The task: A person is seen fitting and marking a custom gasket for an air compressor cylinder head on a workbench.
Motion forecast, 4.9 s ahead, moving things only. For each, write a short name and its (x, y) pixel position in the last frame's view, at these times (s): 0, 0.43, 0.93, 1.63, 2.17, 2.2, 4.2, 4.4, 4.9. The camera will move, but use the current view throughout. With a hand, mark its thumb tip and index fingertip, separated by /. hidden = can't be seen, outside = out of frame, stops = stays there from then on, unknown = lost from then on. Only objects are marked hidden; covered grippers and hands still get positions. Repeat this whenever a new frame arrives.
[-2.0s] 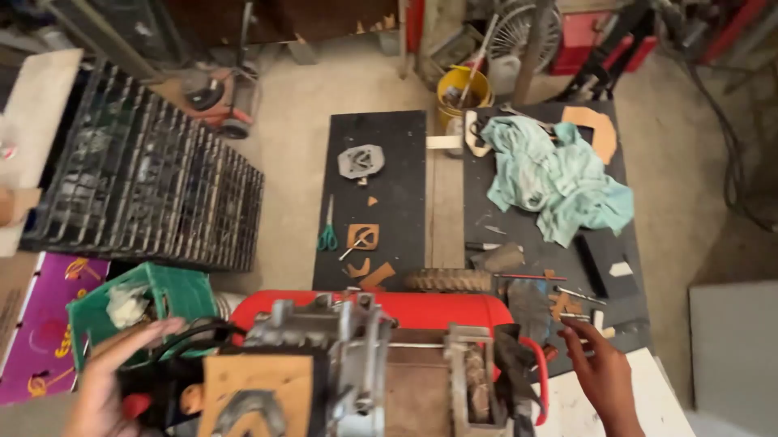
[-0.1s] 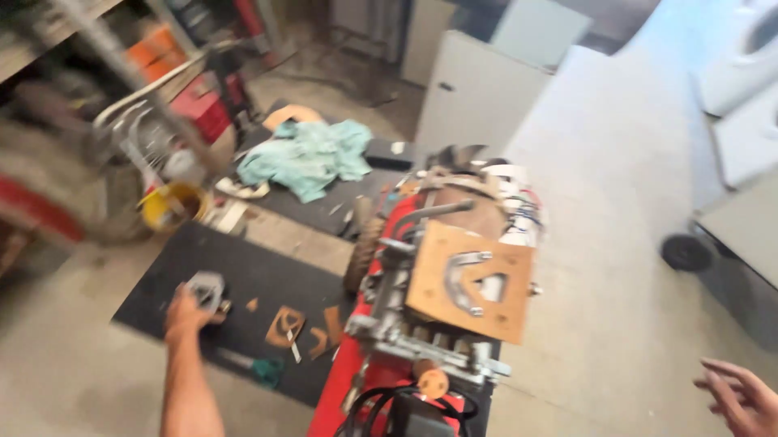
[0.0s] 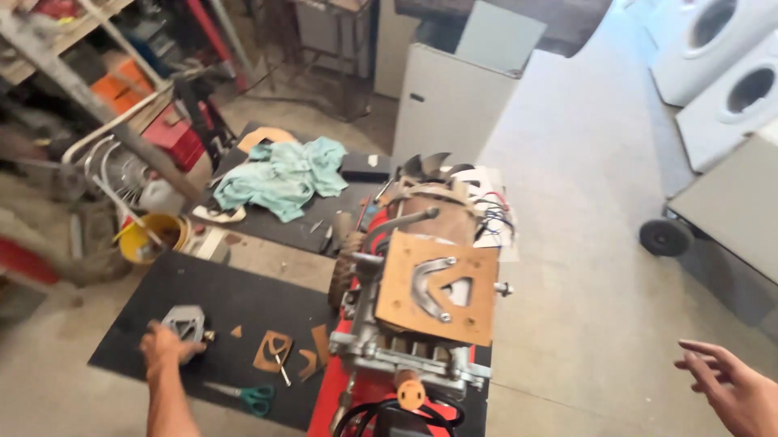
gray metal cylinder head: (184, 328) (88, 420) (267, 412) (432, 404) (445, 408) (445, 409) (507, 384) (503, 390) (499, 353)
brown cardboard gasket with cutouts: (439, 289) (439, 289) (439, 289) (439, 289) (439, 289) (439, 289) (402, 254) (470, 194) (576, 378)
left hand: (206, 346)/(148, 325) (129, 413)/(119, 386) unknown
right hand: (689, 357)/(683, 345) (615, 309)/(604, 300) (561, 322)/(545, 321) (569, 369)/(552, 366) (489, 404)/(492, 405) (486, 405)/(490, 405) (465, 218)/(453, 215) (509, 162)/(497, 157) (586, 343)/(561, 335)

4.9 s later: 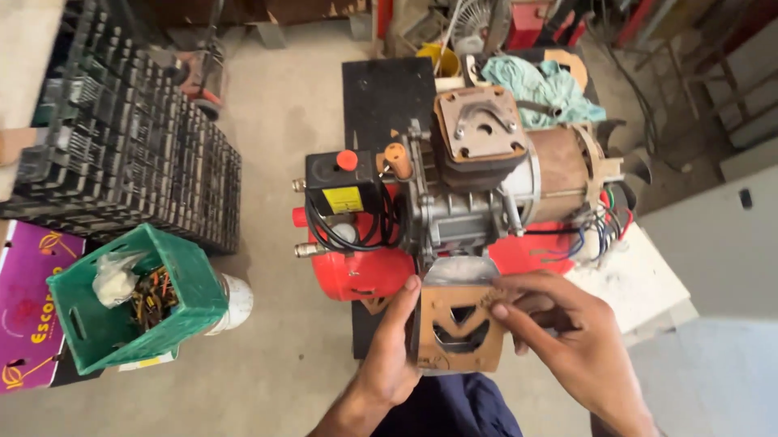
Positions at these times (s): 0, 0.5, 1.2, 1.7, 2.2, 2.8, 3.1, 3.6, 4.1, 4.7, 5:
gray metal cylinder head: (459, 313) (458, 324) (463, 309) (463, 329) (468, 336) (475, 339) (475, 339) (473, 347) (469, 338) (490, 363) (483, 348)
brown cardboard gasket with cutouts: (461, 328) (458, 332) (489, 300) (488, 336) (480, 345) (481, 352) (480, 354) (478, 364) (479, 371) (510, 388) (487, 378)
left hand: (413, 277)/(470, 273) (431, 298)/(459, 282) (434, 299)/(449, 274) (446, 309)/(463, 278) (449, 316)/(467, 289) (457, 317)/(481, 295) (458, 318)/(480, 300) (476, 353)/(474, 303) (475, 366)/(465, 311) (502, 411)/(481, 327) (481, 363)/(475, 317)
right hand: (496, 312)/(494, 290) (490, 309)/(491, 290) (449, 334)/(460, 304) (504, 327)/(487, 299) (494, 342)/(484, 294) (496, 352)/(485, 331) (495, 355)/(484, 336) (495, 363)/(478, 339) (513, 369)/(516, 286) (513, 369)/(510, 313) (505, 352)/(510, 310)

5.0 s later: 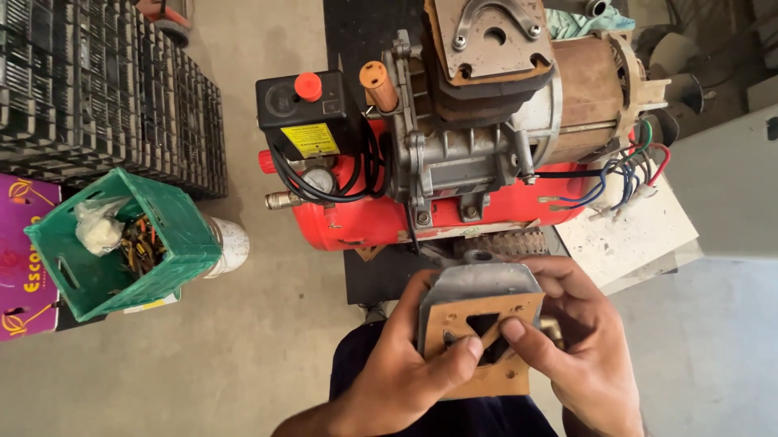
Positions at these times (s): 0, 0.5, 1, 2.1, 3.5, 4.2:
gray metal cylinder head: (479, 318) (474, 313) (493, 358) (478, 322) (458, 355) (617, 365)
brown cardboard gasket with cutouts: (481, 346) (474, 342) (484, 379) (487, 344) (450, 385) (634, 390)
left hand: (476, 341)/(471, 282) (458, 326)/(469, 278) (457, 372)/(466, 308) (467, 349)/(447, 308) (431, 368)/(439, 320) (651, 379)/(626, 342)
right hand: (504, 321)/(512, 271) (495, 325)/(515, 274) (539, 415)/(563, 355) (482, 343)/(501, 283) (472, 367)/(478, 320) (640, 380)/(640, 335)

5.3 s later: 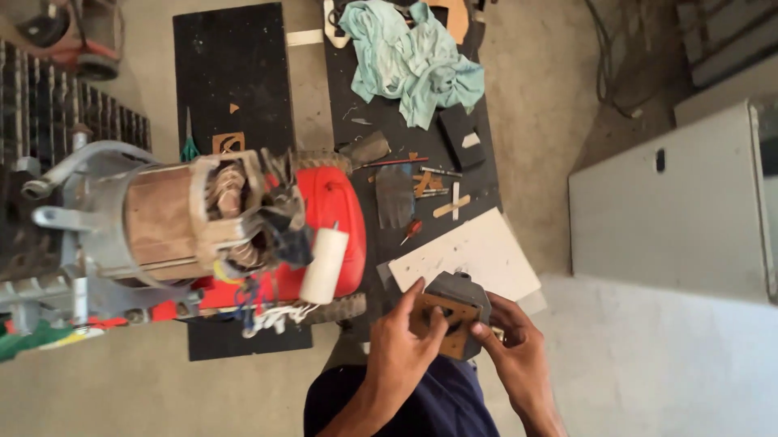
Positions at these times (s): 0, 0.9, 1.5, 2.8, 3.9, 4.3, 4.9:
gray metal cylinder head: (452, 313) (450, 228) (445, 235) hidden hidden hidden hidden
brown cardboard gasket with cutouts: (442, 325) (427, 307) outside outside outside outside outside
left hand: (440, 313)/(422, 278) (404, 299)/(413, 300) outside outside outside outside outside
right hand: (473, 325)/(480, 295) (460, 218)/(466, 215) (475, 229)/(483, 218) outside outside (2, 290)/outside outside

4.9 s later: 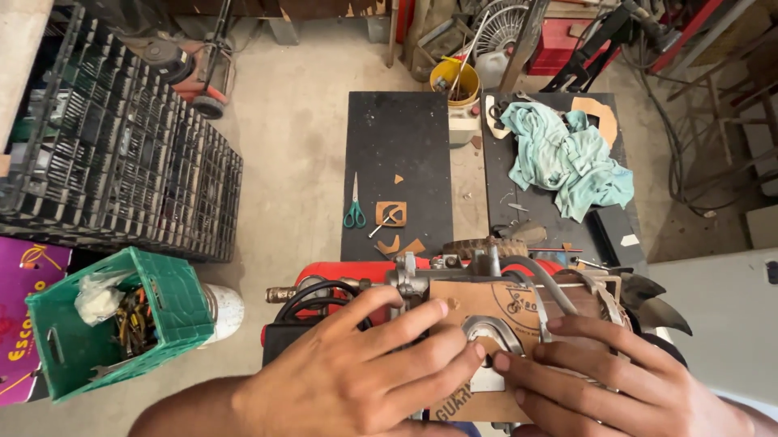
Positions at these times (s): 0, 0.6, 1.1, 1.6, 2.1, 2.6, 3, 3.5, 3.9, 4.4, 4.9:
brown cardboard gasket with cutouts: (485, 351) (486, 353) (487, 351) (487, 348) (490, 354) (490, 351) (492, 350) (491, 350) (487, 351) (491, 354) (492, 366)
left hand: (448, 404)/(478, 350) (456, 419)/(465, 358) (482, 426)/(480, 323) (501, 420)/(495, 317) (490, 417)/(498, 314) (478, 412)/(454, 341) (464, 421)/(453, 332) (468, 418)/(445, 348) (452, 418)/(458, 321) (447, 431)/(465, 389) (445, 421)/(452, 411)
right hand: (531, 425)/(522, 389) (534, 434)/(506, 401) outside/(513, 411) (518, 411)/(511, 400) (521, 395)/(516, 338) (532, 399)/(521, 348) (533, 398)/(527, 347) (514, 393)/(498, 312) (518, 387)/(487, 310) (513, 389)/(493, 310) (518, 396)/(492, 321)

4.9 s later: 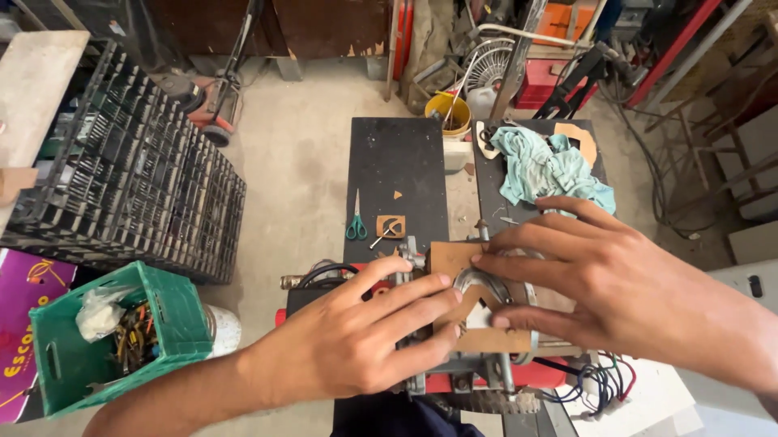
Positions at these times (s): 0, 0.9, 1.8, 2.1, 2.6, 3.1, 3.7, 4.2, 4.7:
brown cardboard gasket with cutouts: (480, 297) (481, 309) (489, 320) stops
silver pen: hidden hidden hidden hidden hidden hidden hidden outside (658, 420)
left hand: (442, 332)/(448, 329) (481, 434)/(473, 315) (489, 412)/(485, 312) (495, 418)/(485, 325) (492, 432)/(491, 316) outside/(503, 323) (478, 436)/(495, 337) (467, 391)/(489, 335) (460, 371)/(488, 328)
right hand: (502, 324)/(479, 264) (511, 337)/(482, 279) (536, 267)/(488, 258) (593, 315)/(581, 260) (433, 434)/(430, 426) (417, 362)/(417, 354) (398, 351)/(407, 350) outside (619, 408)/(608, 373)

